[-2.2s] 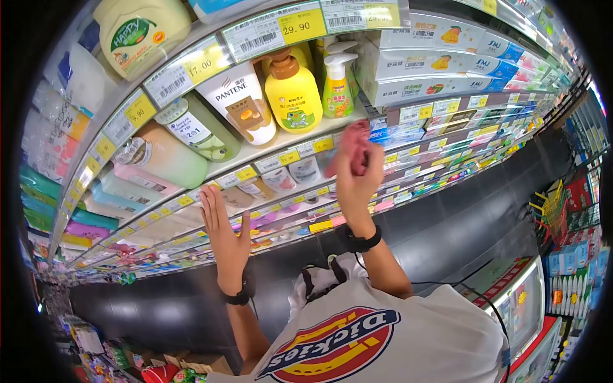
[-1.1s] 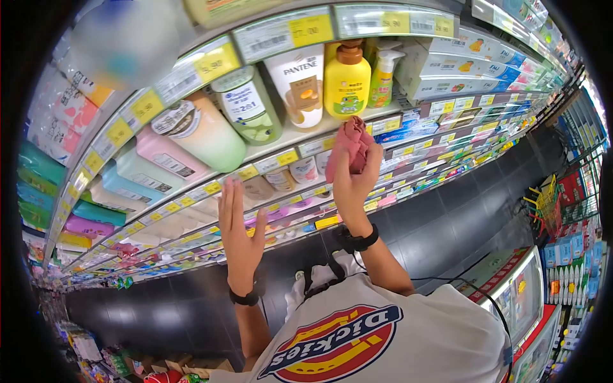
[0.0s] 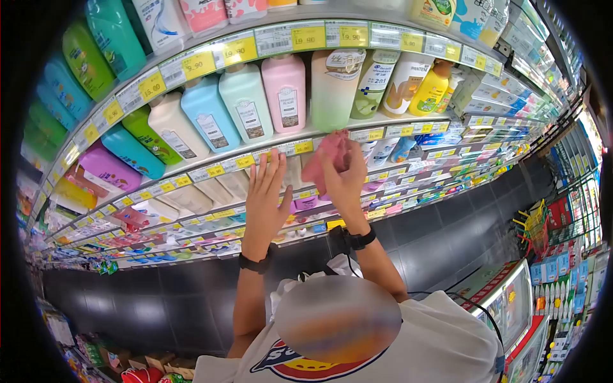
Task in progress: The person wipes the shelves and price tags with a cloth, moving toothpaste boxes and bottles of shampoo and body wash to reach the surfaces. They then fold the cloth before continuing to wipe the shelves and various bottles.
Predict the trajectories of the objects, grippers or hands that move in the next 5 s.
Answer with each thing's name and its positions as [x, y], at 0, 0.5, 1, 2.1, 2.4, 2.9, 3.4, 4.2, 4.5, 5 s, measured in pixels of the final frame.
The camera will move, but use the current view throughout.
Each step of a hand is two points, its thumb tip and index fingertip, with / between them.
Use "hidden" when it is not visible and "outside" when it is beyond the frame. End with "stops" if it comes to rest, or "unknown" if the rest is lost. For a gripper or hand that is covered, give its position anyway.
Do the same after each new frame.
pink cleaning cloth: [329, 156] [360, 151] [315, 161] [305, 161] [303, 157] [298, 156] [280, 163] [258, 167] [239, 172] [231, 174]
left hand: [289, 186]/[284, 155] [291, 190]/[283, 155] [290, 193]/[284, 158] [244, 200]/[234, 172] [247, 199]/[237, 169] [243, 193]/[239, 169] [191, 201]/[184, 181] [156, 217]/[142, 197] stops
right hand: [336, 151]/[346, 144] [367, 140]/[379, 138] [312, 157]/[320, 145] [302, 163]/[314, 152] [292, 161]/[312, 148] [294, 165]/[303, 151] [276, 169]/[288, 154] [250, 170]/[258, 169] [237, 176]/[243, 173] [224, 181]/[233, 174]

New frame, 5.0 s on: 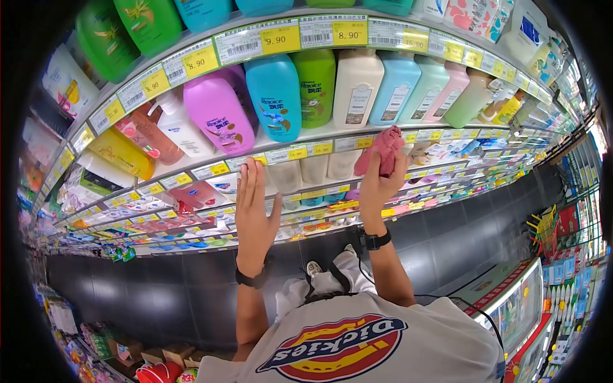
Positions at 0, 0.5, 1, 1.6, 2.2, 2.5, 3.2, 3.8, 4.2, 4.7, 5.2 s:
pink cleaning cloth: [384, 148] [349, 153] [318, 160] [312, 162] [356, 153] [357, 154] [282, 168] [290, 167] [270, 170] [262, 174] [236, 180]
left hand: [274, 194]/[260, 163] [276, 194]/[259, 163] [278, 194]/[260, 162] [276, 193]/[259, 161] [274, 190]/[261, 161] [274, 191]/[261, 162] [188, 207]/[179, 186] [187, 209]/[176, 184] [185, 212]/[173, 185] stops
right hand: [374, 154]/[386, 149] [342, 160]/[354, 148] [322, 168]/[327, 153] [314, 173]/[316, 155] [349, 161]/[360, 144] [346, 161]/[357, 146] [281, 174]/[289, 160] [281, 168]/[293, 162] [266, 174]/[273, 163] [254, 179]/[264, 167] [234, 184]/[242, 173]

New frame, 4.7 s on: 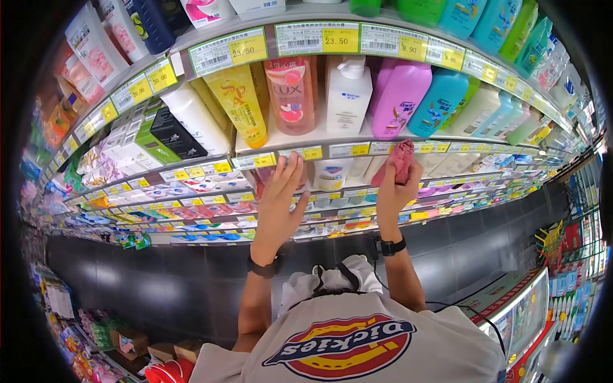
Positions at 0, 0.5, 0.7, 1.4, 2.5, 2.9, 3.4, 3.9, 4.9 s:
pink cleaning cloth: [397, 161] [374, 163] [397, 165] [375, 161] [417, 161] [394, 167] [380, 164] [345, 171] [274, 184]
left hand: [305, 193]/[302, 160] [307, 193]/[303, 160] [307, 194]/[302, 160] [308, 194]/[302, 160] [316, 190]/[307, 157] [309, 189]/[305, 159] [262, 194]/[254, 164] unknown
right hand: [386, 165]/[400, 155] [371, 167]/[382, 157] [391, 165]/[402, 159] [368, 166]/[378, 155] [414, 162]/[424, 159] [388, 164]/[400, 158] [375, 160]/[383, 154] [339, 167]/[356, 163] [253, 183]/[269, 177]

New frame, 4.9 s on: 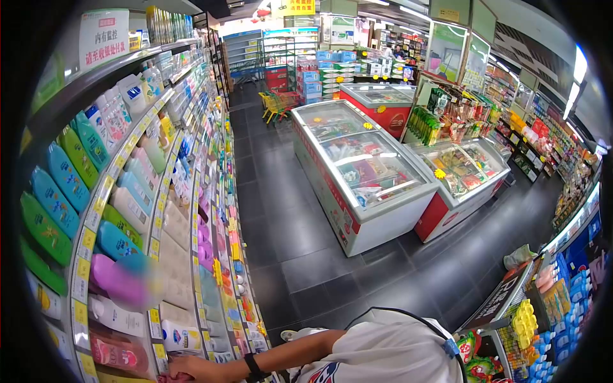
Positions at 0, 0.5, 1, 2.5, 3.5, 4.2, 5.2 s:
pink cleaning cloth: [178, 378] outside outside outside [177, 380] outside [224, 377]
left hand: [213, 358]/[175, 372] [217, 360]/[180, 368] [216, 363]/[183, 369] outside outside outside outside
right hand: outside/[174, 380] outside outside outside outside/[175, 375] outside [225, 376]/[220, 372]

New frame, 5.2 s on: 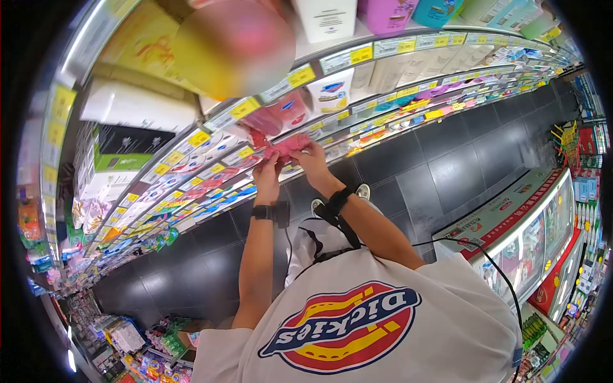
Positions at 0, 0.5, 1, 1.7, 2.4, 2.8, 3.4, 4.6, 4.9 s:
pink cleaning cloth: [287, 146] [355, 118] [306, 136] [305, 135] [413, 94] [391, 102] [439, 89] [475, 81] [469, 81]
left hand: [275, 154]/[275, 150] [347, 117]/[345, 116] [296, 141]/[296, 138] [293, 142]/[295, 141] [408, 94]/[406, 94] [381, 105]/[379, 107] [433, 89]/[428, 88] [477, 78]/[472, 79] [468, 78]/[462, 79]
right hand: [290, 150]/[293, 141] [365, 118]/[369, 115] [313, 138]/[319, 131] [310, 136]/[314, 130] [419, 92]/[423, 92] [397, 100]/[398, 97] [448, 90]/[450, 90] [479, 81]/[479, 83] [472, 81]/[471, 81]

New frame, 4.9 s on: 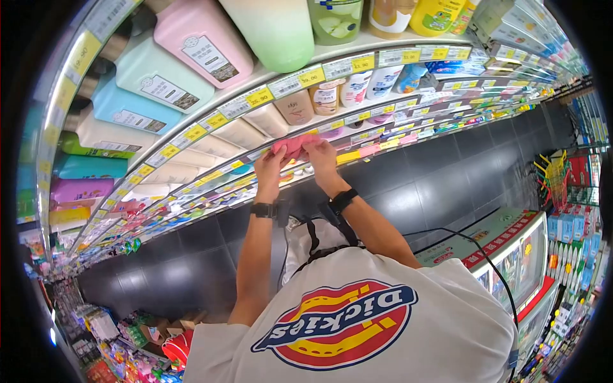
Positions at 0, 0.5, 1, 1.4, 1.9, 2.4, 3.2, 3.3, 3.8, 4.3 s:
pink cleaning cloth: [295, 146] [293, 147] [294, 146] [295, 146] [320, 149] [303, 148] [323, 141] [339, 135] [343, 132] [340, 129]
right hand: [305, 142]/[307, 142] [303, 143]/[305, 141] [304, 144]/[307, 143] [308, 144]/[310, 144] [336, 135]/[335, 138] [316, 134]/[317, 139] [341, 127]/[340, 131] [356, 123]/[353, 126] [360, 120]/[357, 122] [358, 117]/[357, 120]

